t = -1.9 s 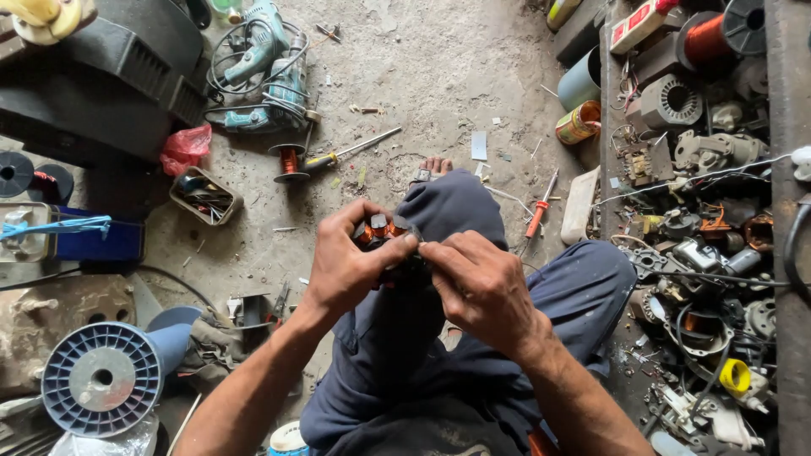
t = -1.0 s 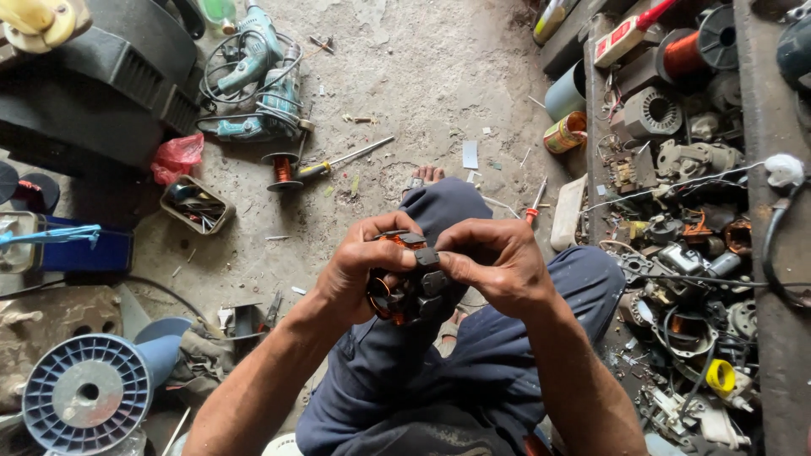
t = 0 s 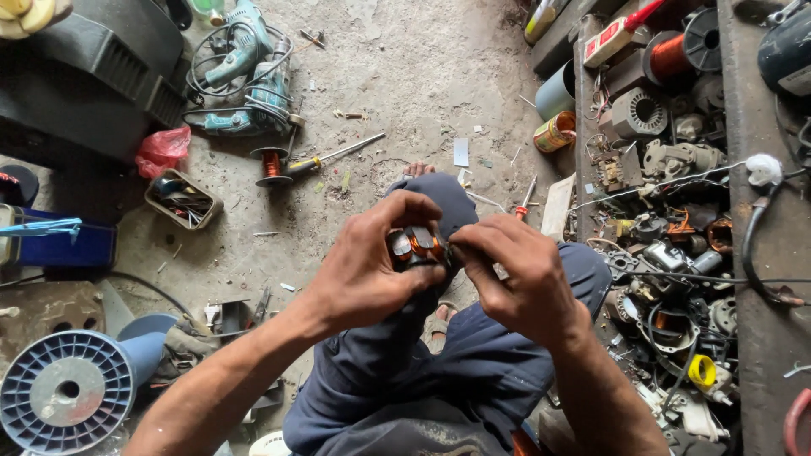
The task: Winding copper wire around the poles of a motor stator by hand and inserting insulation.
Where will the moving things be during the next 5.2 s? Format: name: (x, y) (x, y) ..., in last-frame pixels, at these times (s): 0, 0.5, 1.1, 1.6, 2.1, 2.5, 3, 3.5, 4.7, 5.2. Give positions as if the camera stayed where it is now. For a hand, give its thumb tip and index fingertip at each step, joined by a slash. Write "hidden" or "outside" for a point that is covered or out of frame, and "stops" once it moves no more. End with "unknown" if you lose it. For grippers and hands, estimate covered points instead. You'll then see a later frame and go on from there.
motor stator with copper windings: (418, 251) (404, 218) (392, 242) (397, 256) (414, 239) (399, 211) (396, 231) (399, 246) (405, 214) (401, 240)
left hand: (446, 277)/(441, 216) (445, 234)/(419, 188) (401, 219)/(411, 198) (425, 262)/(427, 225) (447, 265)/(440, 223) (431, 227)/(406, 186) (414, 220)/(403, 194) (411, 227)/(419, 208) (444, 229)/(424, 190) (421, 222)/(422, 204)
right hand: (459, 239)/(452, 239) (454, 232)/(443, 231) (451, 246)/(446, 240) (443, 252)/(447, 255) (459, 233)/(453, 236) (453, 237)/(440, 234) (451, 237)/(439, 236) (446, 240)/(447, 232) (459, 242)/(447, 233) (458, 241)/(457, 231)

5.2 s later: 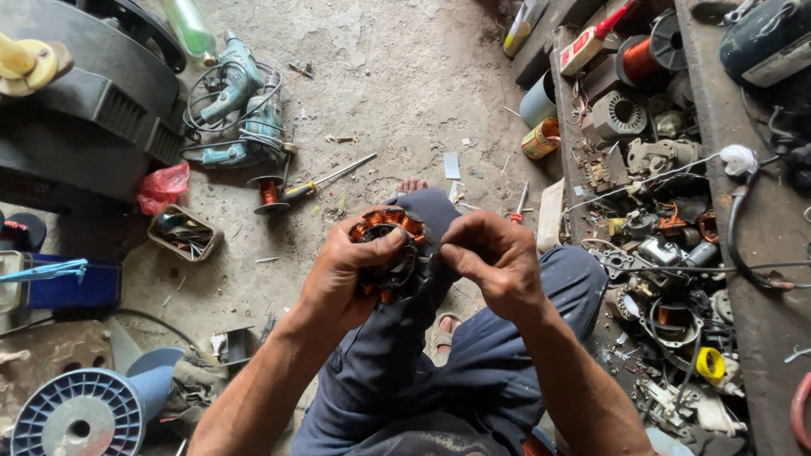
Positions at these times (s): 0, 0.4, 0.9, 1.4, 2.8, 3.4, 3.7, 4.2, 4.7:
motor stator with copper windings: (389, 252) (396, 261) (403, 247) (400, 233) (402, 244) (403, 271) (411, 284) (411, 241) (403, 237)
left hand: (407, 234)/(407, 217) (411, 242)/(416, 221) (430, 268)/(419, 233) (436, 247)/(416, 210) (434, 259)/(415, 224) (439, 276)/(425, 246) (444, 317)/(435, 274) (445, 258)/(430, 222) (430, 253)/(414, 218)
right hand: (444, 250)/(443, 240) (435, 250)/(439, 245) (443, 245)/(438, 249) (451, 258)/(440, 249) (456, 265)/(443, 257) (447, 278)/(444, 277) (449, 269)/(453, 268) (464, 256)/(450, 253) (455, 267)/(446, 263)

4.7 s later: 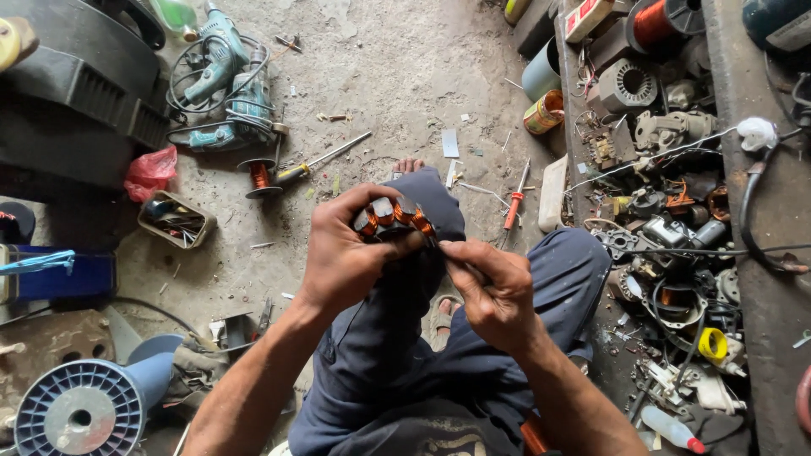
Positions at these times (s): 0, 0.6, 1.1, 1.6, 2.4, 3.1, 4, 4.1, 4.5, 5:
motor stator with copper windings: (394, 225) (400, 265) (403, 244) (400, 236) (391, 254) (405, 253) (396, 252) (397, 260) (405, 258) (399, 232)
left hand: (423, 242)/(406, 206) (438, 291)/(428, 253) (431, 269)/(420, 232) (433, 257)/(423, 222) (426, 260)/(412, 227) (433, 280)/(425, 245) (429, 262)/(419, 227) (435, 276)/(424, 236) (434, 289)/(425, 252) (429, 254)/(414, 219)
right hand: (450, 256)/(441, 252) (436, 263)/(440, 266) (443, 254)/(444, 259) (460, 255)/(446, 257) (444, 275)/(439, 267) (448, 242)/(446, 244) (441, 270)/(441, 257) (439, 270)/(441, 265) (452, 241)/(450, 245) (450, 258)/(440, 256)

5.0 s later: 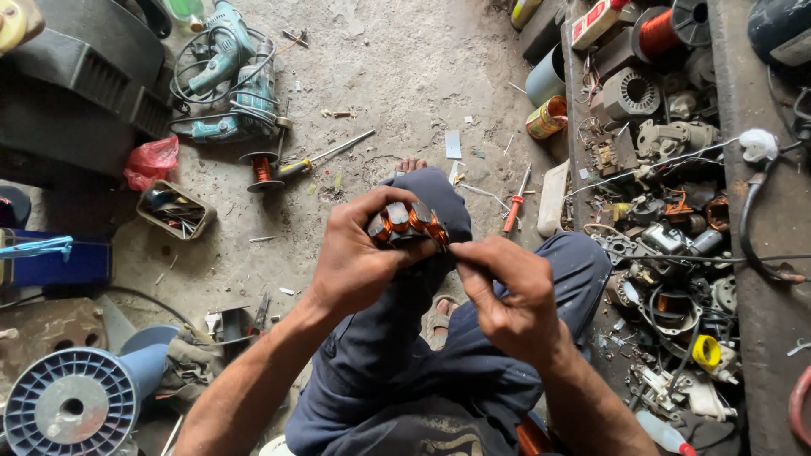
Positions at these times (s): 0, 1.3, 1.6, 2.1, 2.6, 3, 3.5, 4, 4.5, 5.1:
motor stator with copper windings: (407, 228) (411, 265) (412, 239) (408, 193) (402, 223) (403, 234) (408, 241) (403, 214) (400, 234) (405, 253)
left hand: (436, 251)/(422, 215) (437, 297)/(431, 261) (442, 270)/(437, 228) (444, 213)/(433, 171) (426, 224)/(420, 186) (420, 229)/(424, 200) (436, 267)/(429, 231) (434, 231)/(420, 195) (427, 239)/(416, 204) (423, 256)/(426, 222)
right hand: (457, 255)/(447, 253) (452, 247)/(452, 256) (453, 243)/(453, 247) (459, 218)/(446, 212) (460, 245)/(453, 234) (445, 240)/(445, 233) (452, 220)/(444, 227) (454, 234)/(439, 231) (452, 259)/(446, 248) (442, 254)/(440, 254)

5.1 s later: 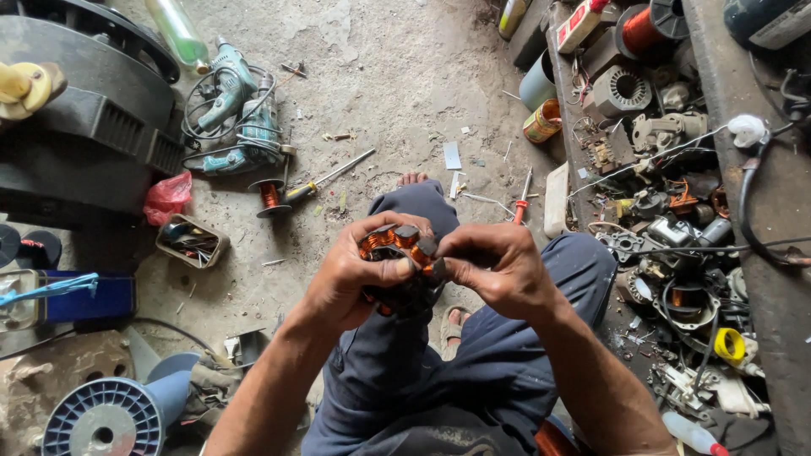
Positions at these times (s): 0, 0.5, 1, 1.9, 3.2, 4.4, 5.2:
motor stator with copper windings: (400, 266) (405, 251) (399, 228) (398, 265) (386, 245) (405, 272) (381, 225)
left hand: (418, 267)/(420, 235) (436, 281)/(423, 240) (435, 245)/(415, 210) (411, 262)/(413, 230) (416, 247)/(394, 219) (438, 303)/(435, 254) (412, 241)/(392, 212)
right hand: (439, 264)/(437, 265) (447, 245)/(442, 244) (450, 247)/(437, 246) (435, 261)/(435, 263) (442, 271)/(430, 266) (441, 259)/(434, 261) (440, 251)/(425, 247)

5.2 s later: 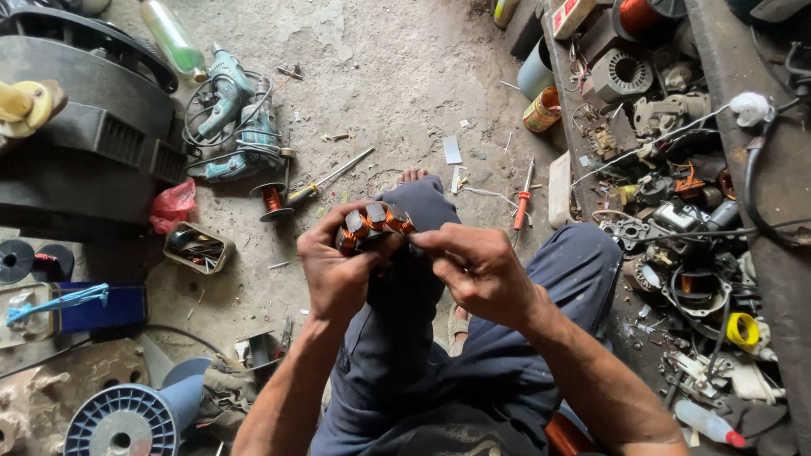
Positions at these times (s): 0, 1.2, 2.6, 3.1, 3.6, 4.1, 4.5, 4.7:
motor stator with copper windings: (374, 228) (382, 291) (186, 211) (403, 239) (408, 265) (417, 254) (399, 235) (393, 224)
small grey wire spool: hidden hidden (494, 252) (481, 287) (481, 287) (481, 287) hidden hidden
left hand: (406, 242)/(384, 214) (376, 304)/(396, 271) (263, 197)/(232, 165) (407, 241)/(422, 195) (427, 279)/(435, 239) (447, 291)/(441, 230) (433, 247)/(416, 199) (427, 234)/(410, 195)
right hand: (434, 251)/(418, 248) (423, 306)/(426, 310) (515, 246)/(504, 221) (460, 253)/(455, 236) (452, 282)/(447, 271) (464, 239)/(458, 238) (451, 242)/(440, 241) (443, 239)/(427, 229)

